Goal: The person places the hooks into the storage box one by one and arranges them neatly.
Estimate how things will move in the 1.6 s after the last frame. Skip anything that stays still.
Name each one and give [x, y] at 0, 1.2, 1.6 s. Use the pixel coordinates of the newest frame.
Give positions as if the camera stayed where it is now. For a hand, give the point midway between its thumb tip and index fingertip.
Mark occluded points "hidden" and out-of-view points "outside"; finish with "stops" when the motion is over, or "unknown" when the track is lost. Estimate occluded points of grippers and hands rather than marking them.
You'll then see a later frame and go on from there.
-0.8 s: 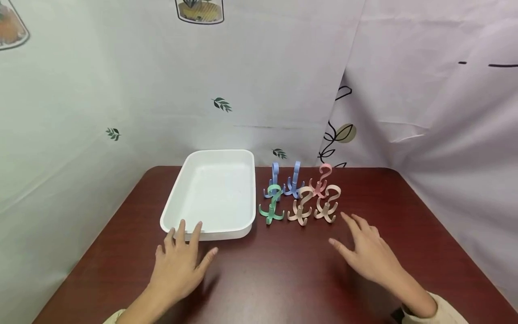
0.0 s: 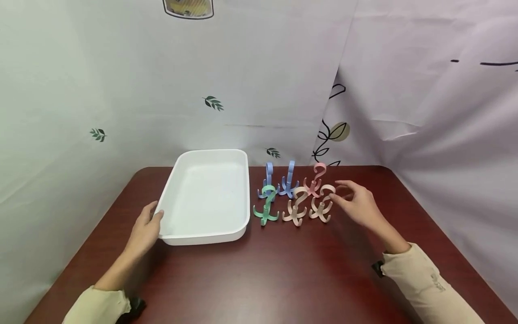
beige plastic hook: [321, 206] [316, 174] [281, 163]
right hand: [331, 190] [322, 149] [287, 137]

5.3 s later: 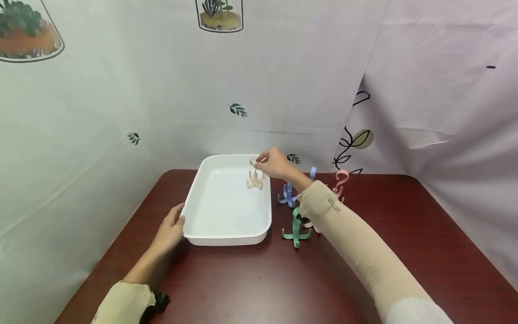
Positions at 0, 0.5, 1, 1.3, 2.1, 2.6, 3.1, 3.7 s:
green plastic hook: [297, 229] [297, 229] [297, 229] [297, 229] [272, 215] [267, 185] [246, 170] [232, 169]
right hand: [250, 164] [250, 170] [282, 196] [292, 209] [300, 200] [282, 164] [253, 147] [235, 149]

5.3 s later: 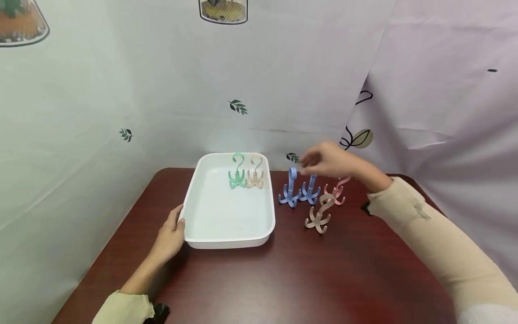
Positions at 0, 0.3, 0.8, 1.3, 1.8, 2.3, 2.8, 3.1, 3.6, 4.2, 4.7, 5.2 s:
beige plastic hook: [320, 215] [320, 215] [321, 215] [313, 201] [286, 183] [260, 172] [238, 172] [229, 172] [219, 175] stops

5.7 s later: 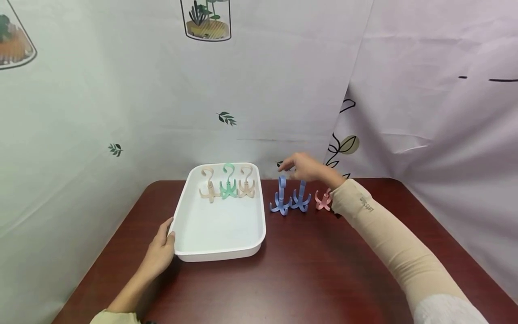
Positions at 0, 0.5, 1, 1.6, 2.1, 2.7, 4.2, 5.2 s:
blue plastic hook: [281, 198] [281, 198] [277, 200] [278, 186] [266, 172] [245, 182] [245, 197] [245, 197]
right hand: [281, 175] [278, 181] [277, 183] [277, 168] [266, 150] [245, 160] [259, 172] [301, 181]

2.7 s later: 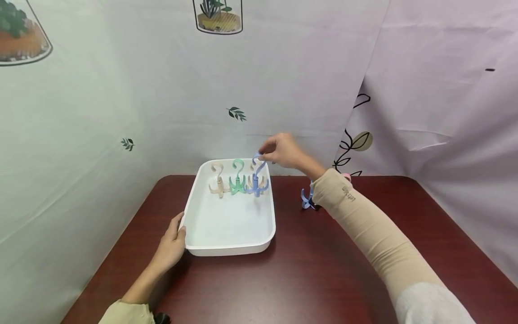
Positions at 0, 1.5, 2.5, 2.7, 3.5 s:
blue plastic hook: [256, 179] [255, 194] stops
blue plastic hook: [308, 198] [308, 198] [310, 194] [309, 193] [292, 176]
right hand: [255, 157] [269, 169] [312, 178] [311, 178] [293, 153]

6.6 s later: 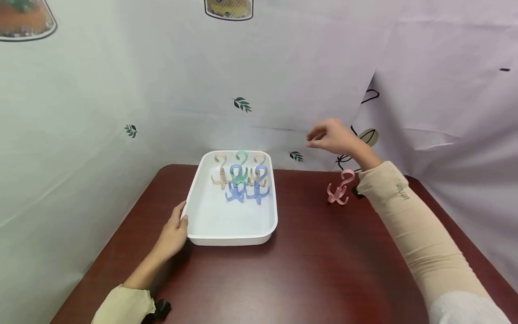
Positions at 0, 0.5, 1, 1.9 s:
pink plastic hook: [340, 189] [340, 189] [343, 188] [306, 155]
right hand: [304, 142] [338, 163] [346, 173] [297, 132]

